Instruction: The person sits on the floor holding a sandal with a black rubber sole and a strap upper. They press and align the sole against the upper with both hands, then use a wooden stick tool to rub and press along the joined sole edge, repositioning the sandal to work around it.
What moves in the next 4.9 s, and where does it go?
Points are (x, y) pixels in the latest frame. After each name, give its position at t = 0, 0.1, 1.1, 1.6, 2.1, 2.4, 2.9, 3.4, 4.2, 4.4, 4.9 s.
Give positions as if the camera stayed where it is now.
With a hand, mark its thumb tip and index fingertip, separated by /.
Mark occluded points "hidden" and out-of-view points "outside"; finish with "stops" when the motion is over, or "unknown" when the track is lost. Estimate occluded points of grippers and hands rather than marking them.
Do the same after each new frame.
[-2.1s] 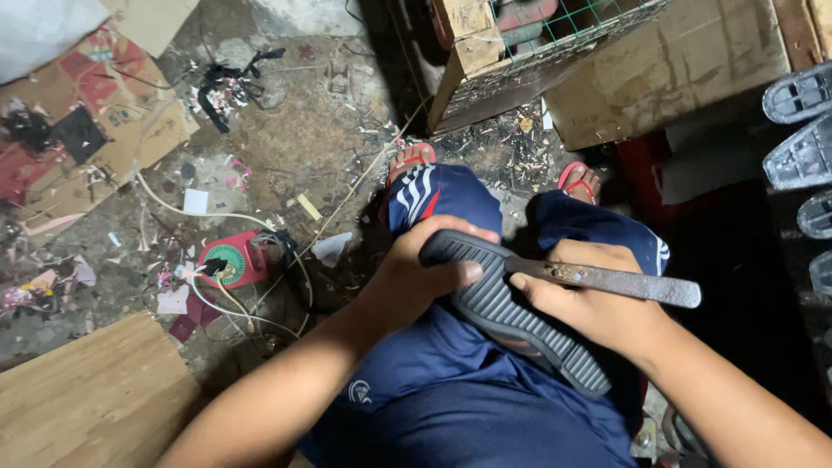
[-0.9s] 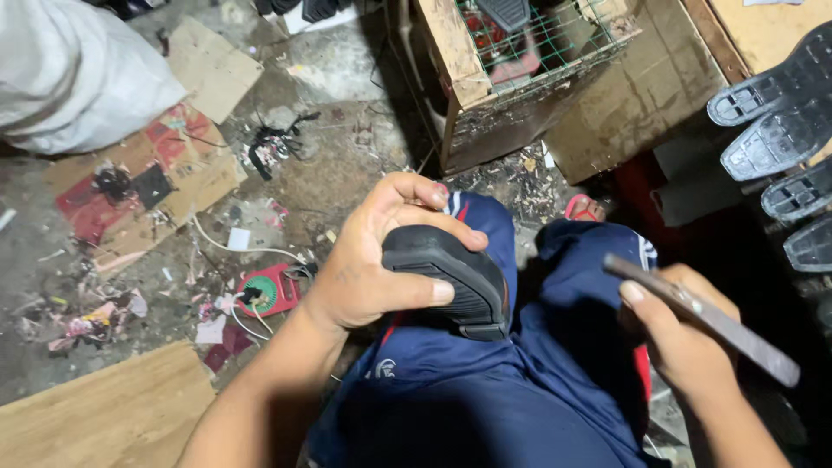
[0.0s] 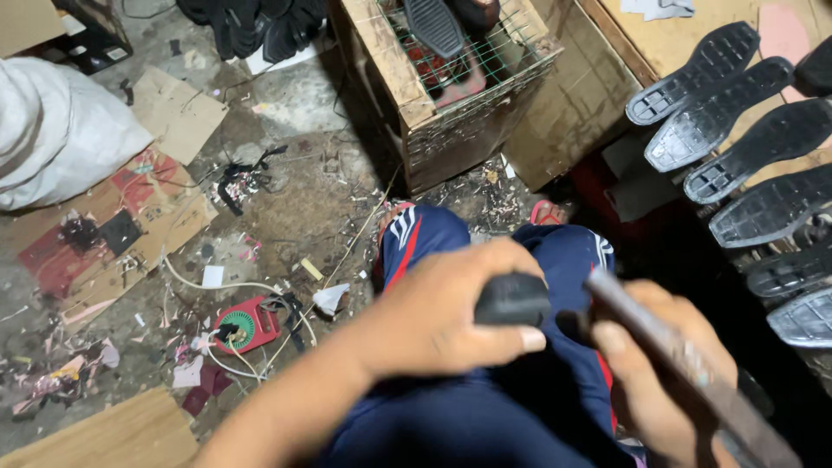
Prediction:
black sandal with ribbed sole and brown strap: (512, 302) (474, 320) (462, 282) (470, 282) (467, 290) (502, 270) (522, 267) (526, 270) (523, 271) (521, 269) (518, 261)
cobbler's hammer with wooden handle: (689, 364) (645, 314) (551, 246) (556, 270) (562, 302) (658, 366) outside (665, 320) (656, 290) (715, 340) (565, 297)
left hand: (518, 342)/(521, 282) (507, 305)/(511, 254) (471, 194)/(495, 210) (498, 318)/(445, 204) (489, 313)/(469, 202) (515, 315)/(581, 235) (545, 305)/(573, 243) (546, 294)/(576, 248) (473, 261)/(461, 226) (466, 257)/(460, 236) (465, 251)/(458, 232)
right hand: (591, 327)/(598, 296) (564, 299)/(569, 271) (500, 253)/(501, 242) (517, 288)/(511, 252) (529, 312)/(519, 282) (594, 359)/(594, 338) (698, 368)/(701, 334) (656, 348)/(659, 344) (646, 360)/(647, 347) (615, 351)/(615, 340) (569, 360)/(586, 345)

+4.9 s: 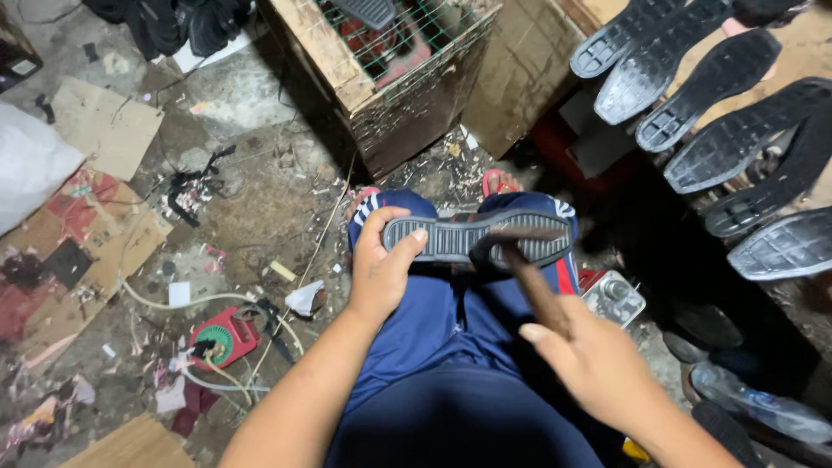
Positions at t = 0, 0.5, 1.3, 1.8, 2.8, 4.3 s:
black sandal with ribbed sole and brown strap: (474, 241) (474, 244) (455, 290) (442, 290) (433, 272) (405, 265)
cobbler's hammer with wooden handle: (526, 270) (671, 308) (650, 303) (564, 290) (513, 244) (463, 203)
left hand: (418, 238)/(408, 218) (419, 242)/(405, 221) (415, 219)/(412, 221) (415, 201)/(400, 234) (416, 191)/(400, 219) (383, 192)/(371, 217)
right hand: (536, 336)/(552, 316) (529, 349)/(537, 340) (593, 345)/(593, 317) (518, 318)/(528, 303) (466, 258)/(486, 249) (426, 234)/(445, 231)

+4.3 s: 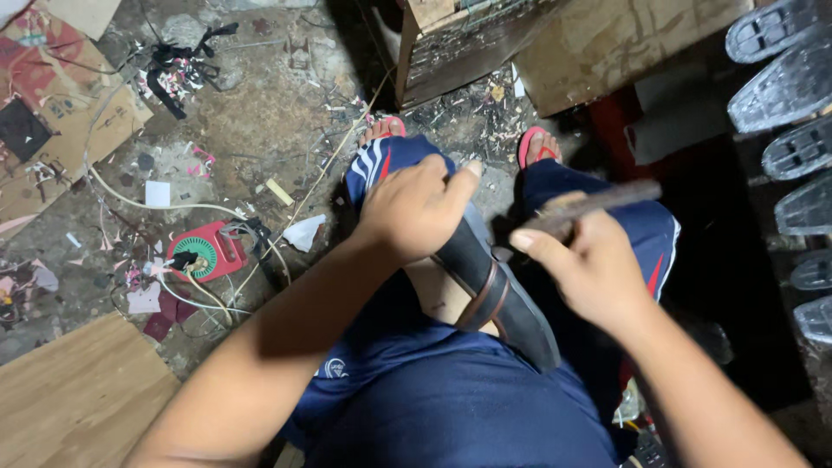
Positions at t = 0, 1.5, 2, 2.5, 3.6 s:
black sandal with ribbed sole and brown strap: (478, 273) (482, 223) (506, 278) (572, 412) (622, 390)
cobbler's hammer with wooden handle: (575, 216) (571, 202) (654, 289) (708, 462) outside
left hand: (473, 176)/(442, 198) (476, 142)/(467, 163) (512, 285)/(509, 210) (555, 450)/(572, 374) (636, 442)/(667, 348)
right hand: (517, 243)/(536, 241) (509, 199)/(542, 188) (569, 283)/(610, 279) (613, 417)/(657, 424) (786, 448)/outside

